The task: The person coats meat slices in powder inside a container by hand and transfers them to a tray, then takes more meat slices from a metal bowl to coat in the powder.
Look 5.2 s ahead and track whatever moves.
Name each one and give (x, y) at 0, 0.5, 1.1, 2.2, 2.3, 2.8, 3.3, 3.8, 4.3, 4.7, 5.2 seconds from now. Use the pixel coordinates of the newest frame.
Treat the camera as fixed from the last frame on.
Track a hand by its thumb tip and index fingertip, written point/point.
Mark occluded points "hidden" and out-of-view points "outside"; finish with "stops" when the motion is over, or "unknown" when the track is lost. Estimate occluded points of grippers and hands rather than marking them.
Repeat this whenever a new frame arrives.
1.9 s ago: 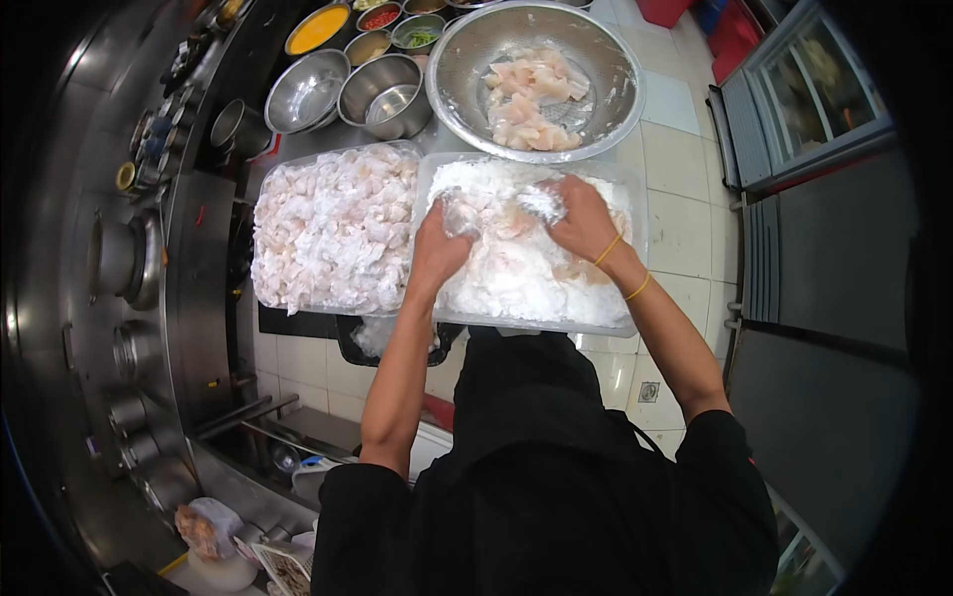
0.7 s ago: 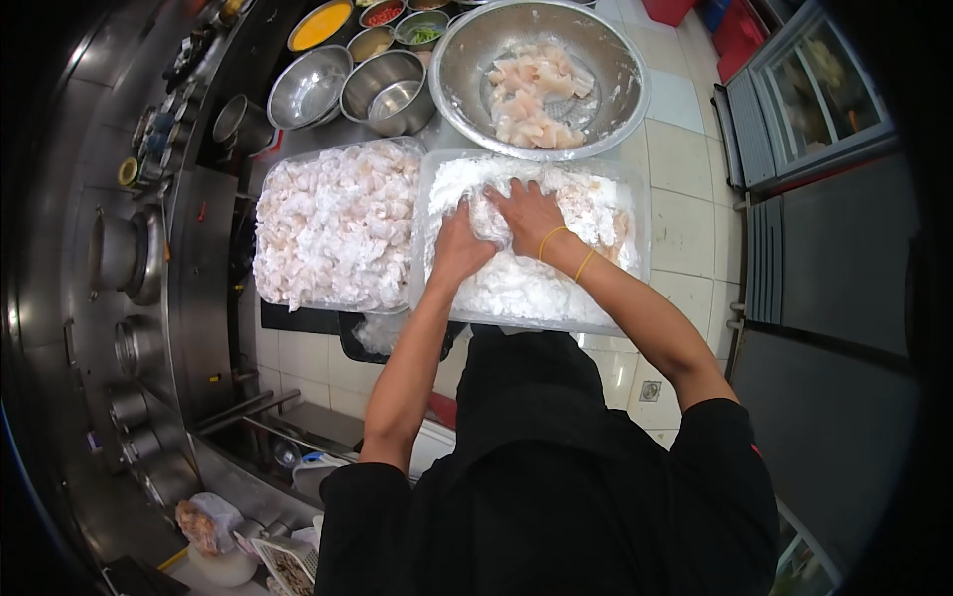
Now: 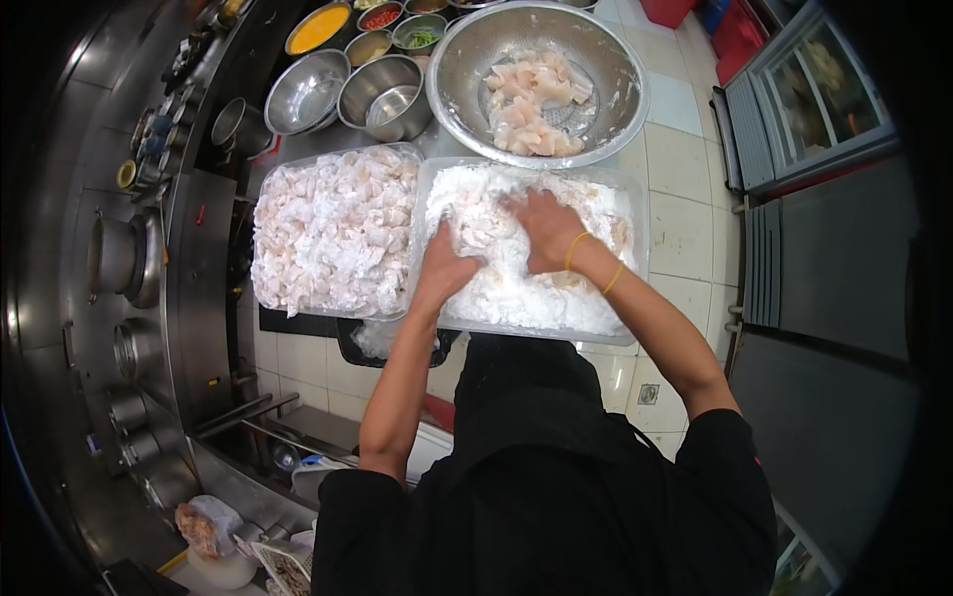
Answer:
bunch of powder-coated meat slices: (485, 226) (481, 206) (474, 223) (271, 242) (267, 240) (258, 252) hidden hidden hidden hidden hidden
bunch of powder-coated meat slices: (603, 223) (603, 223) (603, 223) (603, 223) (603, 223) (603, 223) (603, 223) (603, 223) (559, 223) (484, 221) (524, 222)
left hand: (478, 253)/(453, 213) (454, 238)/(450, 208) (482, 244)/(451, 208) (269, 270)/(254, 256) (264, 271)/(247, 259) (274, 276)/(253, 266) (273, 288)/(256, 282) (309, 260)/(299, 242) (564, 248)/(548, 203) (479, 223)/(472, 195) (477, 227)/(479, 193)
right hand: (534, 255)/(504, 198) (523, 218)/(518, 195) (504, 249)/(473, 202) (295, 234)/(276, 218) (290, 225)/(275, 212) (266, 243)/(259, 234) (293, 225)/(275, 215) (571, 215)/(579, 182) (566, 262)/(592, 202) (521, 242)/(527, 211) (573, 249)/(565, 196)

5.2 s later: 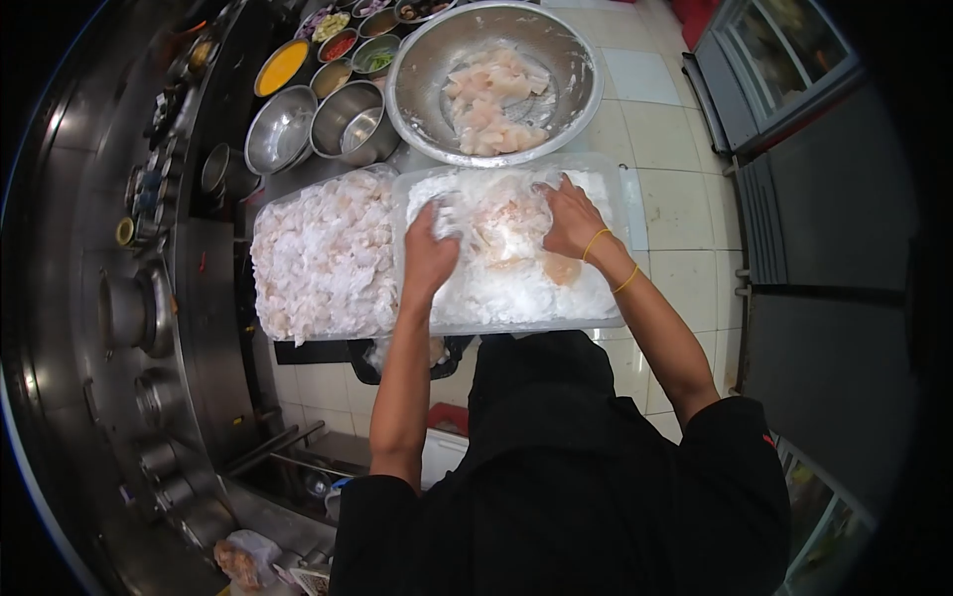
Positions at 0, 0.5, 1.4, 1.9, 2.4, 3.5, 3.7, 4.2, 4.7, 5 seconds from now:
bunch of powder-coated meat slices: (503, 221) (488, 224) (508, 216) (498, 221) (504, 218) (490, 212) (483, 203) (480, 215) (504, 222) (491, 221)
left hand: (452, 233)/(449, 200) (485, 247)/(451, 205) (503, 246)/(473, 209) (451, 250)/(425, 224) (466, 232)/(439, 207) (485, 239)/(446, 210) (459, 230)/(441, 205) (454, 237)/(422, 214) (487, 249)/(459, 214) (481, 240)/(458, 209)
right hand: (551, 239)/(535, 187) (508, 242)/(504, 206) (528, 241)/(534, 182) (555, 235)/(543, 195) (559, 218)/(550, 174) (531, 228)/(520, 188) (534, 223)/(522, 188) (523, 225)/(507, 191) (557, 238)/(548, 185) (534, 226)/(521, 186)

